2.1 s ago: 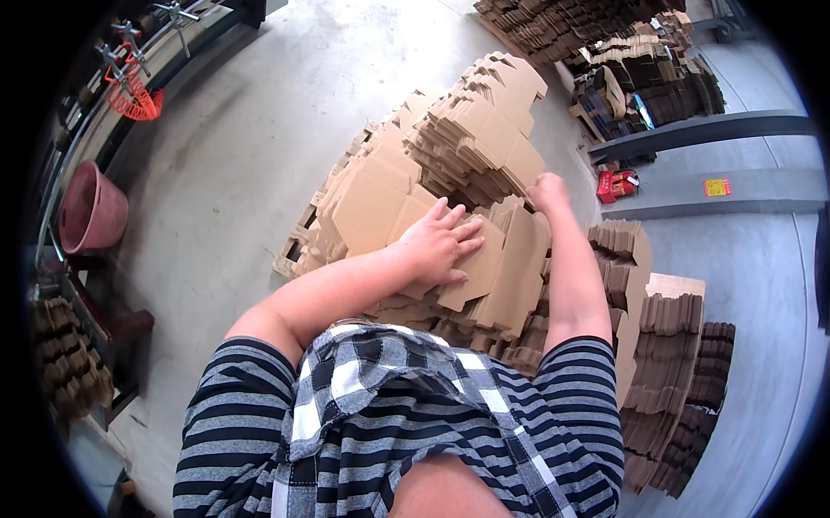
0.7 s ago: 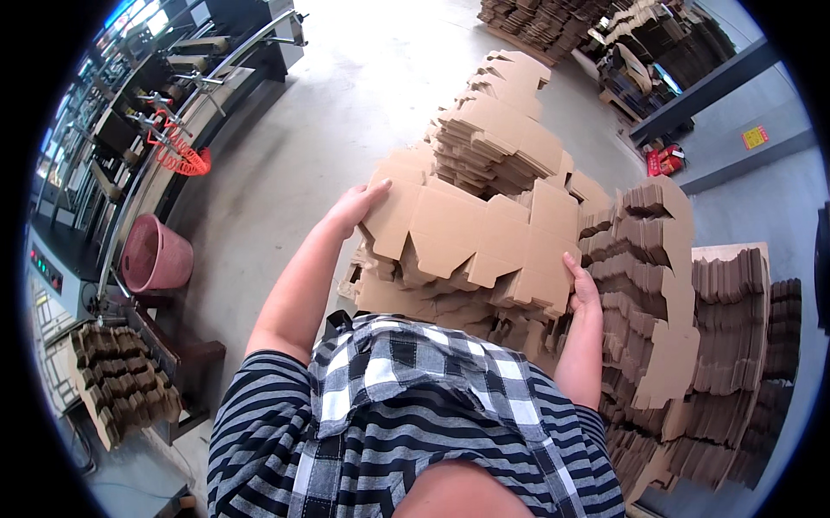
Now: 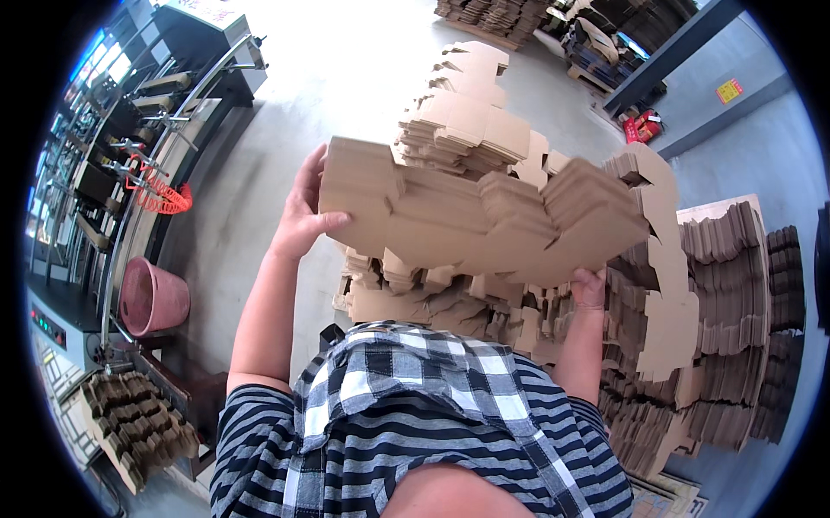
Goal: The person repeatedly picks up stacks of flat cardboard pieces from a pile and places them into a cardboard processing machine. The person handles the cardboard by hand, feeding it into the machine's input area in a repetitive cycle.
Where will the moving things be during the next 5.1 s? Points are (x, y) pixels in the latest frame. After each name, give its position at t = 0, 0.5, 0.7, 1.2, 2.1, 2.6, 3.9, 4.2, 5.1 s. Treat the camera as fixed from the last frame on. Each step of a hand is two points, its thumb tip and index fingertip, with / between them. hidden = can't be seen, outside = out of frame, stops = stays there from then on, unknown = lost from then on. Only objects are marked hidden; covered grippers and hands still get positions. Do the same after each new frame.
left hand: (350, 215)/(328, 146) (357, 242)/(328, 163) (356, 249)/(333, 165) (351, 241)/(330, 168) (464, 261)/(460, 186) stops
right hand: (578, 272)/(584, 242) (564, 280)/(583, 249) (550, 285)/(561, 255) (546, 283)/(551, 266) (546, 282)/(551, 262) (579, 278)/(631, 229) (567, 208)/(578, 209) (568, 207)/(579, 214) (558, 251)/(570, 257)

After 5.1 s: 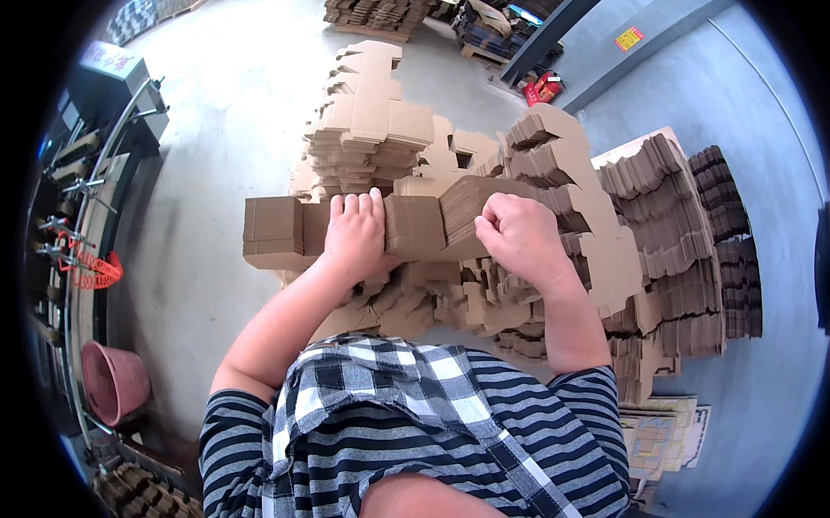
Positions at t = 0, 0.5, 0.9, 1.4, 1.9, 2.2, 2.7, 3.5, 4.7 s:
stack of flat brown cardboard box blanks: (393, 228) (392, 227) (389, 228) (393, 227) (380, 234) (385, 229) (379, 216) (368, 224) (363, 223)
left hand: (393, 257)/(372, 188) (390, 260)/(370, 190) (383, 258)/(365, 191) (381, 261)/(365, 191) (396, 257)/(372, 203) (399, 252)/(381, 192) (399, 239)/(386, 191) (405, 239)/(397, 196) (377, 235)/(371, 195)
right hand: (481, 221)/(494, 224) (478, 190)/(480, 191) (470, 189)/(472, 188) (474, 193)/(475, 188) (445, 243)/(464, 177) (465, 228)/(480, 170) (404, 260)/(404, 179) (405, 255)/(392, 188) (392, 240)/(382, 192)

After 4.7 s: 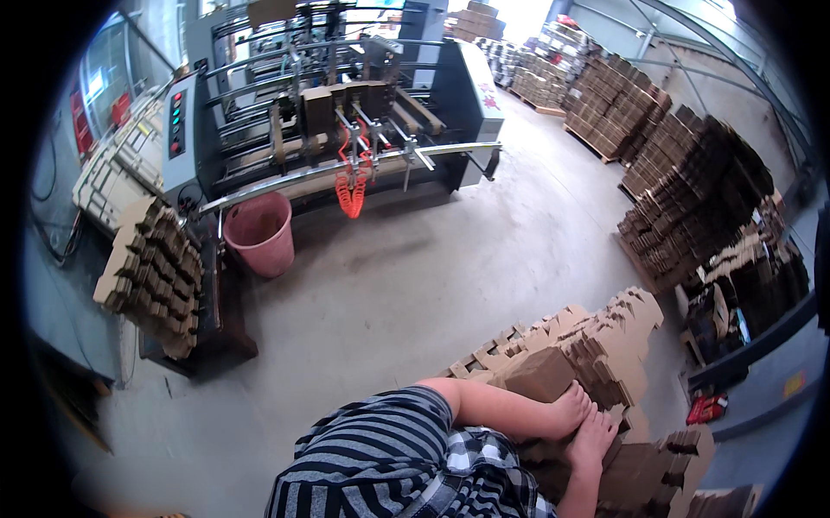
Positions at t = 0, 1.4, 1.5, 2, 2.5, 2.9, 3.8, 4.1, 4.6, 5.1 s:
stack of flat brown cardboard box blanks: (568, 412) (578, 424) (580, 423) (578, 421) (563, 410) (569, 397) hidden hidden hidden (401, 236)
left hand: (566, 426)/(587, 402) (522, 382)/(550, 326) (521, 389)/(545, 332) (522, 388)/(541, 332) (534, 395)/(553, 340) (540, 393)/(563, 337) (350, 432)/(324, 422) (340, 409)/(317, 392) (300, 409)/(277, 395) (268, 454)/(244, 444)
right hand: (572, 436)/(595, 407) (562, 433)/(587, 407) (561, 434)/(587, 408) (559, 433)/(589, 401) (562, 436)/(596, 393) (565, 433)/(595, 400) (466, 402)/(489, 363) (414, 386)/(438, 350) (459, 292)/(480, 275) (457, 223)/(449, 217)

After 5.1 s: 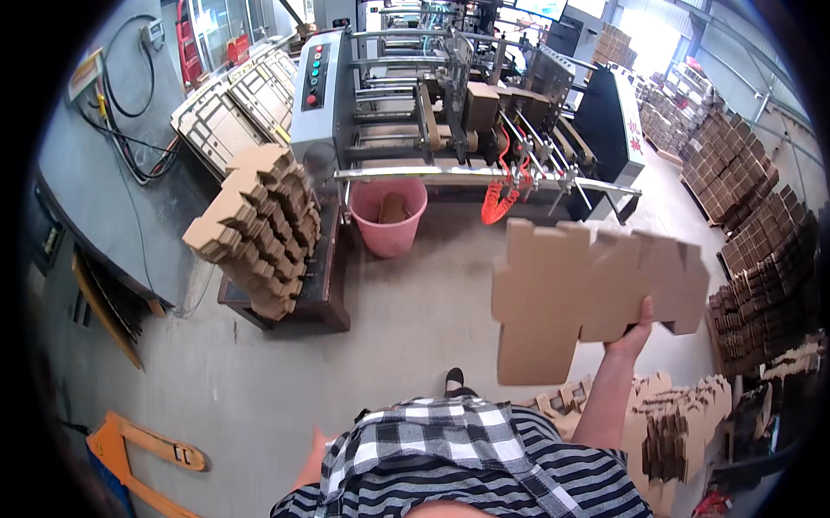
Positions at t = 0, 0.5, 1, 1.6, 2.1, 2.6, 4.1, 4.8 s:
stack of flat brown cardboard box blanks: (597, 287) (596, 219) (562, 141) (536, 96) (519, 88) (517, 77) (513, 77) (507, 76)
left hand: (342, 431)/(318, 414) (392, 324)/(369, 307) (382, 295)/(362, 288) (438, 167)/(434, 166) (483, 116)/(480, 125) (481, 107)/(481, 119) (491, 100)/(488, 114) (485, 93)/(483, 107)
right hand: (652, 298)/(640, 285) (631, 236)/(620, 230) (597, 157)/(590, 157) (564, 103)/(561, 107) (541, 92)/(539, 97) (539, 91)/(538, 98) (531, 92)/(531, 99) (528, 90)/(527, 95)

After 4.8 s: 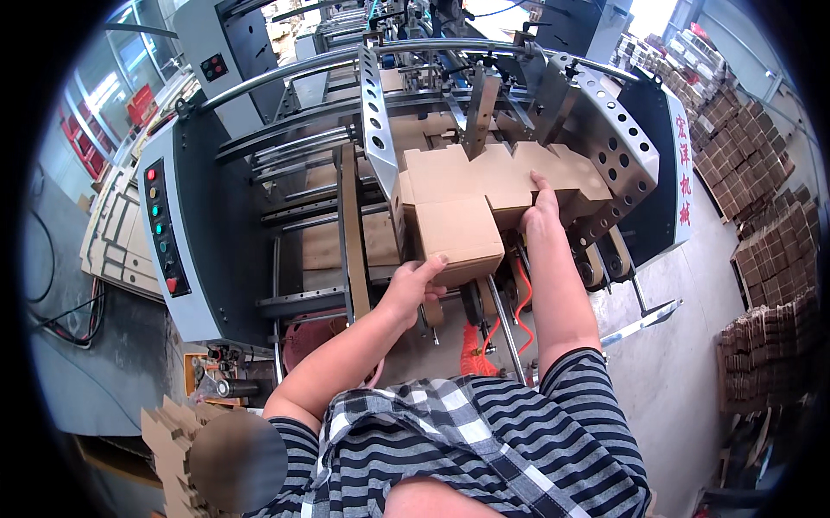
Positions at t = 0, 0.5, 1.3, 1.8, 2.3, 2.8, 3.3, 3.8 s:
left hand: (442, 256)/(439, 268) (428, 269)/(427, 265) (457, 280)/(453, 270) (455, 282)/(450, 267) stops
right hand: (530, 170)/(527, 172) (518, 166)/(510, 180) (522, 156)/(515, 178) (503, 228)/(509, 218) (500, 229)/(508, 222) (561, 221)/(561, 220) (559, 222)/(560, 221) (567, 211)/(571, 212)

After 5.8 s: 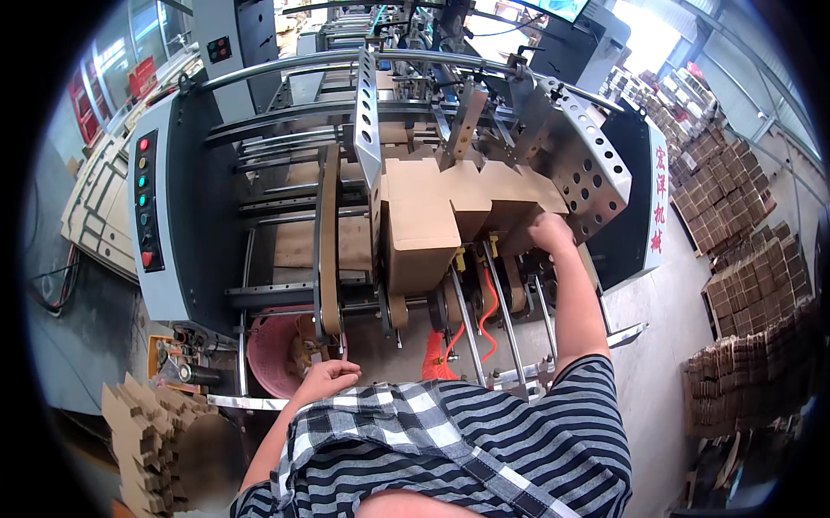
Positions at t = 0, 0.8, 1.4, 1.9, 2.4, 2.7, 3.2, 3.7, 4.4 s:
left hand: (355, 378)/(358, 369) (360, 384)/(359, 372) (281, 400)/(284, 392) (235, 450)/(234, 435) (138, 426)/(130, 419) (125, 401)/(109, 395) (133, 397)/(116, 389) (134, 400)/(119, 391) (126, 394)/(110, 385)
right hand: (533, 227)/(536, 229) (443, 326)/(433, 310) (357, 393)/(354, 381) (373, 403)/(369, 391) (377, 385)/(377, 372) (371, 398)/(371, 382) (365, 395)/(368, 381) stops

